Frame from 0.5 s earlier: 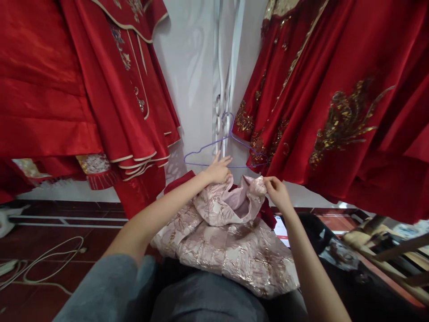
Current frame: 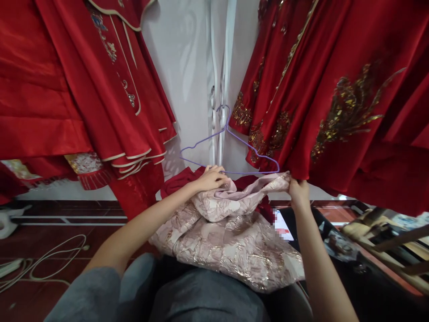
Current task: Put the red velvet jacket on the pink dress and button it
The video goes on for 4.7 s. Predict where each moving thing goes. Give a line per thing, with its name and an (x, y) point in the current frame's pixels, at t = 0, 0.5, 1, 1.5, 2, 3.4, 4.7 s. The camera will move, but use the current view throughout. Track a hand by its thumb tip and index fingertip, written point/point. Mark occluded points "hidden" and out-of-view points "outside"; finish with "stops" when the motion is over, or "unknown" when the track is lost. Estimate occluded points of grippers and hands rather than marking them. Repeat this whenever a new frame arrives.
red velvet jacket: (188, 181) (188, 181) (188, 181) (188, 181) (188, 181) (214, 158) (222, 157)
pink brocade dress: (228, 231) (226, 229) (224, 231) (217, 226) (215, 225) (217, 241) (217, 241)
left hand: (229, 180)/(226, 184) (226, 182)/(222, 187) (233, 183)/(231, 187) (173, 159)/(173, 160) (183, 147)/(184, 148) (192, 149)/(192, 148) (160, 134)/(156, 135)

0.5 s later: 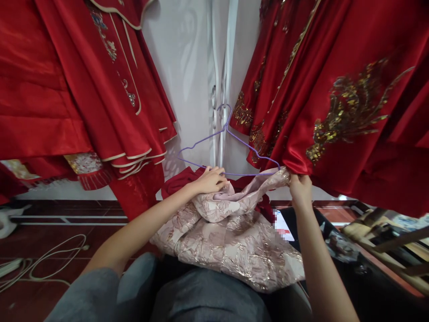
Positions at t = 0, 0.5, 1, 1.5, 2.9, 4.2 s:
red velvet jacket: (188, 181) (188, 181) (188, 181) (188, 181) (216, 159) (224, 158)
pink brocade dress: (228, 231) (226, 233) (219, 228) (217, 227) (219, 243) (219, 243)
left hand: (227, 183)/(224, 188) (235, 184)/(233, 188) (174, 159)/(174, 160) (184, 148)/(185, 148) (193, 149)/(193, 149) (161, 134)/(157, 136)

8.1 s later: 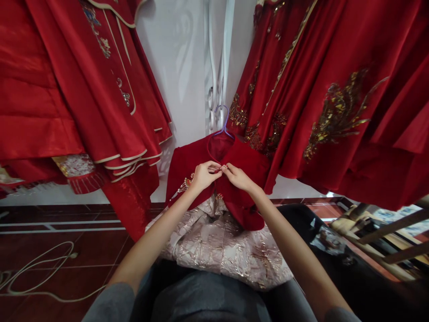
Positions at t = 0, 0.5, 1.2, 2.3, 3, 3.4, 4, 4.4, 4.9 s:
left hand: (223, 172)/(222, 168) (221, 170)/(221, 167) (216, 167)/(217, 163) (215, 195)/(214, 195) (196, 183)/(193, 179) (197, 181)/(196, 178) (184, 187)/(190, 187) (192, 210)/(192, 204) (203, 209)/(207, 198)
right hand: (222, 168)/(226, 174) (221, 169)/(226, 164) (222, 180)/(225, 163) (211, 198)/(215, 193) (199, 184)/(200, 180) (199, 181)/(198, 178) (215, 188)/(212, 186) (215, 209)/(216, 206) (217, 209)/(220, 203)

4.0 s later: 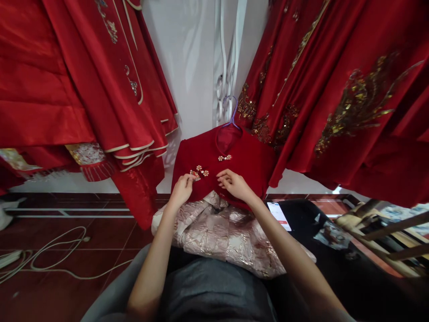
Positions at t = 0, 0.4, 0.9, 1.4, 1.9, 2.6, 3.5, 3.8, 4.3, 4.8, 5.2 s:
left hand: (191, 179)/(196, 178) (199, 201)/(199, 194) (209, 200)/(214, 189) (209, 202)/(209, 194) (211, 198)/(210, 194) (196, 192)/(192, 184) (211, 200)/(208, 198) (211, 199)/(208, 200) (207, 174)/(208, 172) (215, 166)/(216, 166) (231, 159)/(232, 158)
right hand: (221, 180)/(218, 178) (221, 200)/(222, 198) (222, 200)/(225, 195) (213, 197)/(214, 193) (214, 195)/(213, 193) (233, 179)/(232, 177) (214, 199)/(213, 196) (214, 201)/(213, 198) (232, 200)/(229, 198) (227, 201)/(224, 198) (249, 205)/(245, 202)

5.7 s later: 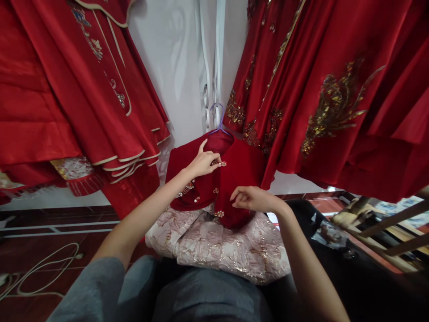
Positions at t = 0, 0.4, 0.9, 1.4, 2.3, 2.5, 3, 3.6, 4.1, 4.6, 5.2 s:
red velvet jacket: (218, 178) (217, 177) (216, 150) (173, 187) stops
pink brocade dress: (217, 243) (217, 243) (217, 243) (220, 219) (220, 227) (222, 226) (225, 228) (224, 226) (222, 227) (218, 223) (217, 221)
left hand: (221, 164)/(221, 164) (211, 156)/(215, 147) (177, 146)/(177, 141) (178, 143)/(179, 152) (176, 171)/(173, 175) (202, 167)/(204, 169) (219, 177)/(218, 180) (216, 177)/(216, 180) (226, 179)/(225, 182) (170, 161)/(173, 161) (178, 147)/(181, 149)
right hand: (235, 207)/(232, 202) (218, 162)/(216, 161) (243, 143)/(248, 146) unknown

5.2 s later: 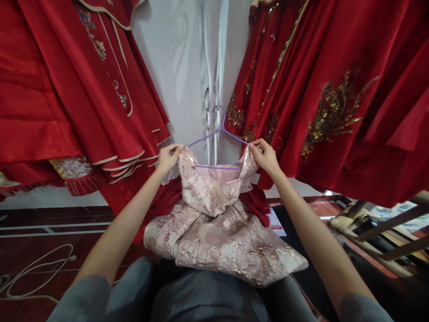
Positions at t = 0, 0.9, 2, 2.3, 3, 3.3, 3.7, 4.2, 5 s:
red velvet jacket: (171, 195) (169, 192) (205, 154) (211, 155) (222, 155) (223, 156) (220, 157) (221, 170) (219, 177)
left hand: (179, 149)/(182, 151) (177, 171)/(176, 172) (190, 136)/(189, 142) (190, 136)/(190, 142) (172, 146)/(177, 145) (174, 156)/(176, 153) (200, 154)/(198, 152) (217, 174)/(212, 167) (220, 171)/(221, 171)

